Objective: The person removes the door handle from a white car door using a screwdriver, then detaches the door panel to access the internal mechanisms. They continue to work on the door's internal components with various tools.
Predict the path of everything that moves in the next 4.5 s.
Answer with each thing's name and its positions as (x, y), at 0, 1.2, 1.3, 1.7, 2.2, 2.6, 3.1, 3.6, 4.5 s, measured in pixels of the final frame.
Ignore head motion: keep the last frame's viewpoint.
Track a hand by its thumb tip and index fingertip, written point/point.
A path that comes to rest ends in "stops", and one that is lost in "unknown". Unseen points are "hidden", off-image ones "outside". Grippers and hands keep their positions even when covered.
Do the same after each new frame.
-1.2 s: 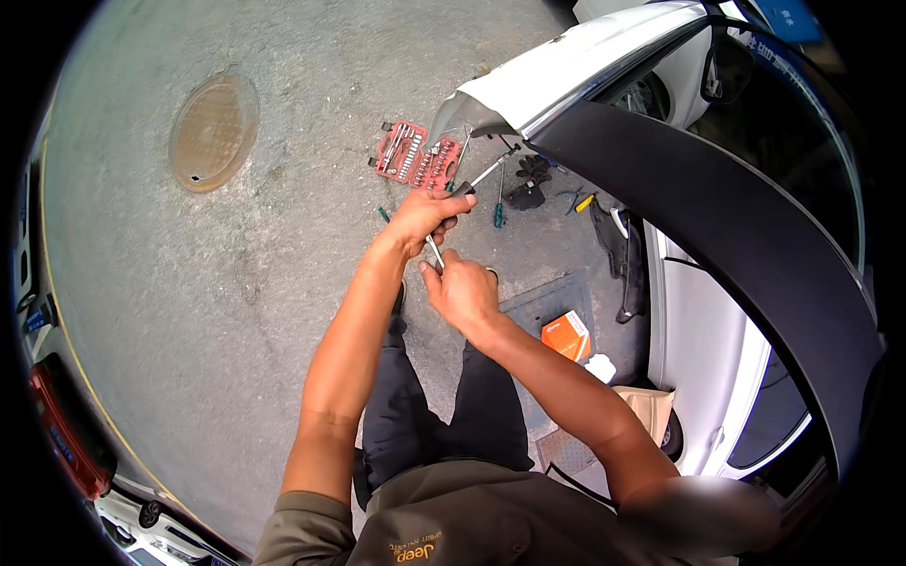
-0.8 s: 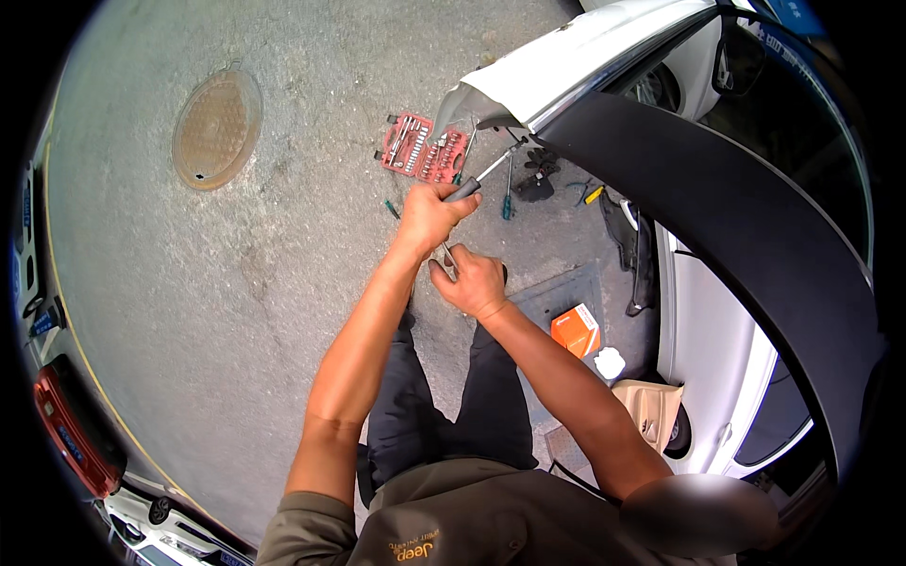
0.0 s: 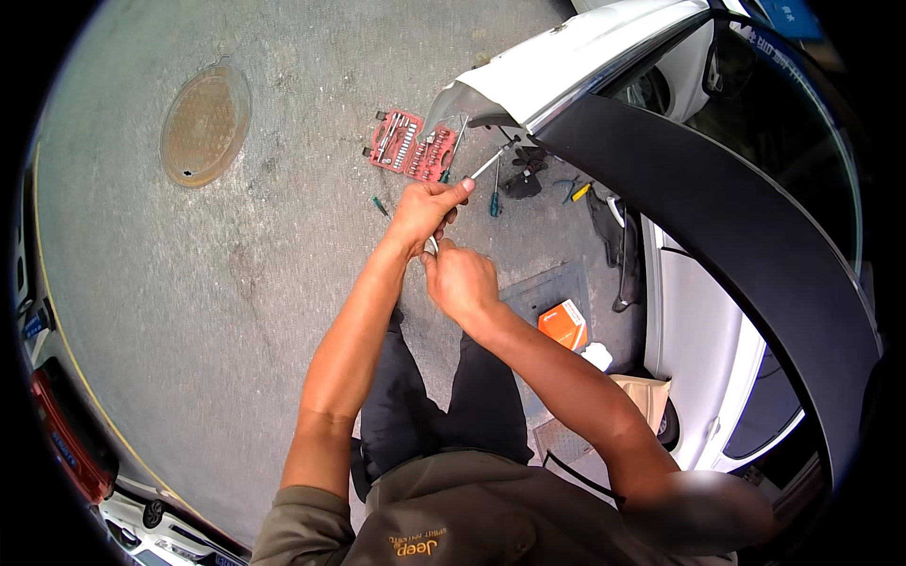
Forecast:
black-handled socket screwdriver: (469, 181) (461, 188) (452, 199) (453, 185) (451, 171) stops
silver ratchet wrench: (433, 248) (433, 254) (431, 267) (441, 258) (439, 248) (428, 247) (428, 241) (434, 237) (429, 231)
left hand: (473, 185)/(463, 208) (455, 196)/(453, 203) (446, 208)/(446, 210) (442, 191)/(446, 200) (435, 178)/(442, 193) (437, 178)/(444, 194) (439, 176)/(450, 190) (447, 178)/(443, 194) (451, 179)/(445, 192)
right hand: (429, 260)/(445, 258) (430, 265)/(445, 265) (434, 264)/(444, 266) (462, 162)/(455, 168) (458, 149)/(456, 159) (461, 150)/(458, 161) (425, 250)/(441, 236) (423, 243)/(434, 238) (423, 238)/(435, 232)

